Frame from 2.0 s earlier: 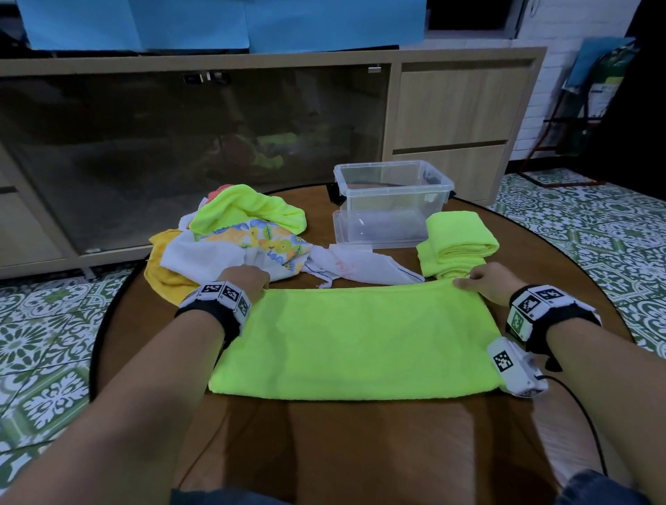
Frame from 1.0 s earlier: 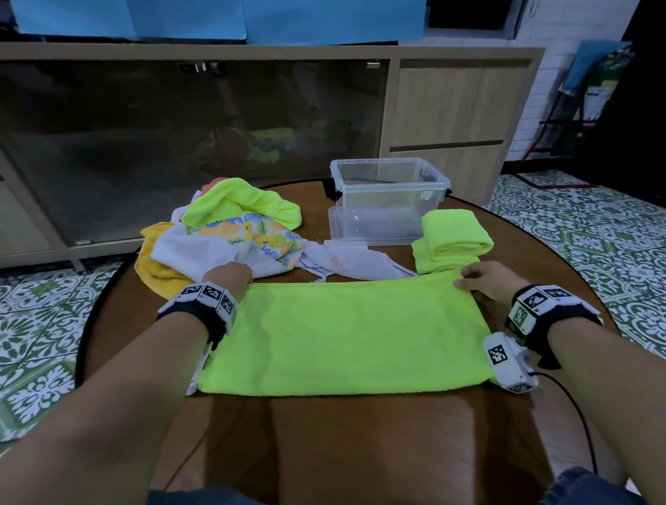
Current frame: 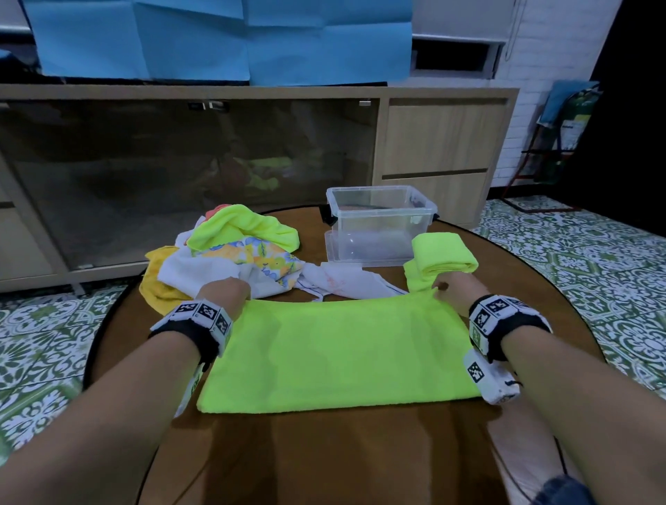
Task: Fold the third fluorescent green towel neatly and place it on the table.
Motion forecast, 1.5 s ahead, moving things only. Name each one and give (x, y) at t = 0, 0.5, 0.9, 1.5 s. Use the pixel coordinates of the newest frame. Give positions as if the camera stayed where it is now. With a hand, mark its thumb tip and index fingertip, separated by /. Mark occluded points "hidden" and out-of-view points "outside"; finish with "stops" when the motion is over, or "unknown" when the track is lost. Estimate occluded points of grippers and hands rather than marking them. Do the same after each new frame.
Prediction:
fluorescent green towel: (342, 353) (339, 351) (347, 309) (345, 328)
left hand: (233, 299)/(237, 299) (234, 298)/(239, 294) (204, 260)/(218, 242) (208, 250)/(203, 258)
right hand: (439, 291)/(435, 290) (441, 283)/(441, 287) (473, 244)/(473, 238) (479, 247)/(476, 260)

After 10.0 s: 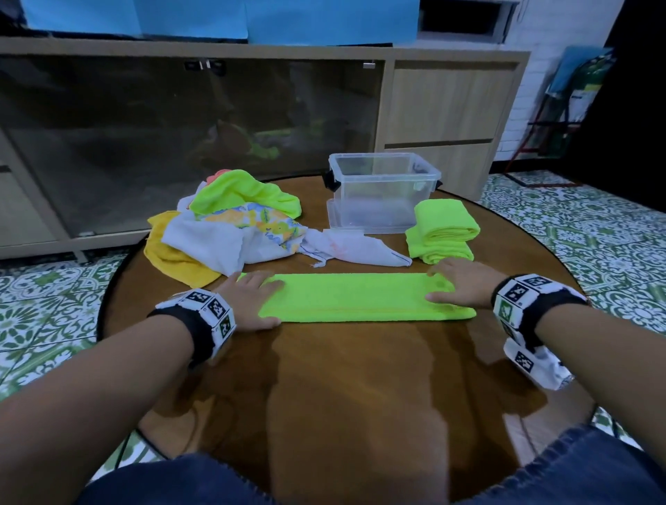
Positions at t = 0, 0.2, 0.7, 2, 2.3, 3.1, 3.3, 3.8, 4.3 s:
left hand: (280, 319)/(280, 277) (256, 314)/(282, 288) (232, 283)/(234, 286) (240, 275)/(223, 277) (241, 279)/(232, 271) (251, 284)/(237, 275) (242, 283)/(240, 286) (251, 287)/(239, 270) (270, 279)/(267, 269)
right hand: (424, 293)/(429, 270) (437, 332)/(426, 299) (454, 299)/(441, 282) (442, 271)/(454, 272) (442, 278)/(446, 274) (442, 292)/(460, 282) (442, 288)/(460, 270) (458, 288)/(474, 283) (453, 278)/(455, 261)

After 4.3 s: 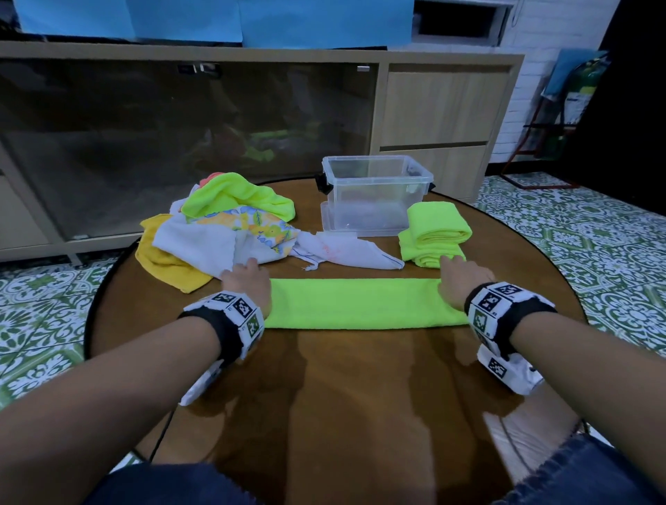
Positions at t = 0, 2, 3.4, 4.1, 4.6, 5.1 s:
left hand: (261, 282)/(258, 272) (275, 307)/(263, 284) (236, 258)/(234, 269) (242, 248)/(243, 258) (235, 263)/(231, 269) (240, 287)/(228, 285)
right hand: (444, 281)/(447, 264) (322, 314)/(332, 288) (451, 269)/(460, 269) (455, 284)/(465, 290) (452, 279)/(462, 282) (456, 279)/(464, 281)

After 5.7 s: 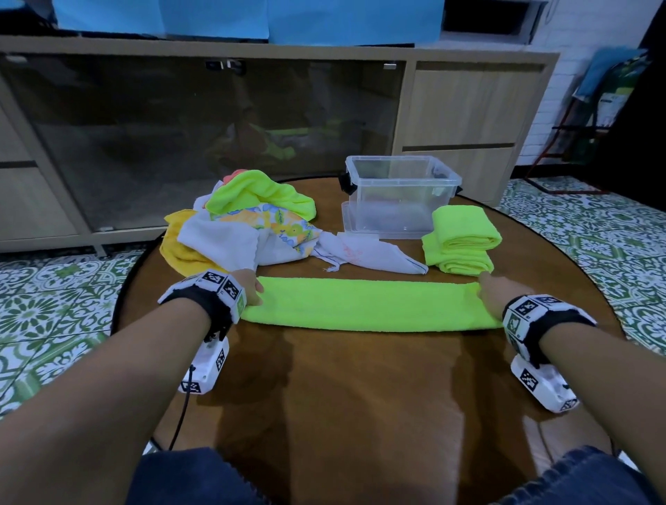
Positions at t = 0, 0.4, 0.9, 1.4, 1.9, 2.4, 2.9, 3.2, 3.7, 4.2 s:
fluorescent green towel: (367, 304) (377, 306) (374, 304) (369, 306) (371, 305) (370, 259) (371, 291) (368, 309) stops
left hand: (259, 298)/(259, 288) (302, 282)/(300, 261) (418, 318)/(405, 291) (298, 320)/(276, 283) (263, 299)/(267, 286) (245, 231)/(248, 237) (248, 263)/(236, 272) (251, 290)/(243, 292) (360, 288)/(350, 272) (322, 312)/(312, 287)
right hand: (485, 281)/(490, 295) (462, 280)/(462, 269) (454, 323)/(462, 292) (453, 320)/(459, 293) (481, 330)/(475, 312) (503, 239)/(505, 249) (491, 265)/(499, 266) (483, 289)/(484, 283) (447, 321)/(449, 286) (437, 331)/(442, 297)

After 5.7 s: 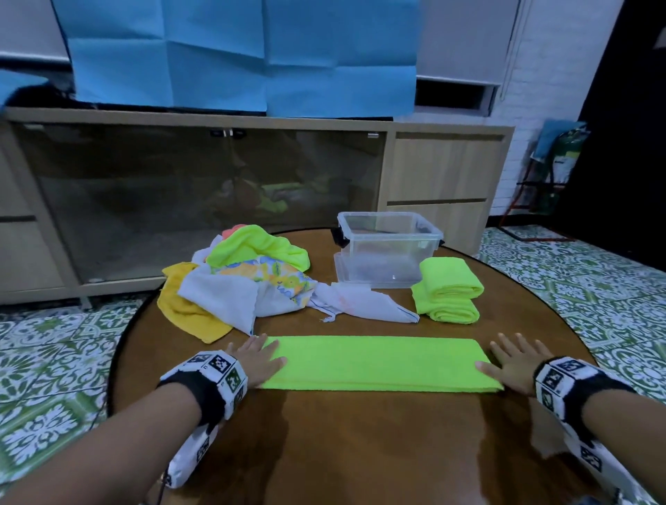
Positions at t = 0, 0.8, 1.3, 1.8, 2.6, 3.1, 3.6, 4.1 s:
fluorescent green towel: (373, 363) (367, 362) (377, 364) (394, 364) (395, 365) (389, 364) (378, 364) (380, 360)
left hand: (279, 358)/(271, 341) (266, 346)/(256, 330) (313, 334)/(315, 303) (370, 340)/(354, 306) (371, 367)/(360, 337) (321, 341)/(308, 353) (336, 329)/(348, 328) (362, 334)/(360, 322)
right hand: (476, 361)/(495, 339) (340, 370)/(348, 335) (405, 373)/(402, 336) (399, 377)/(405, 337) (401, 377)/(404, 338) (376, 341)/(372, 334) (361, 314)/(363, 349) (370, 332)/(363, 334)

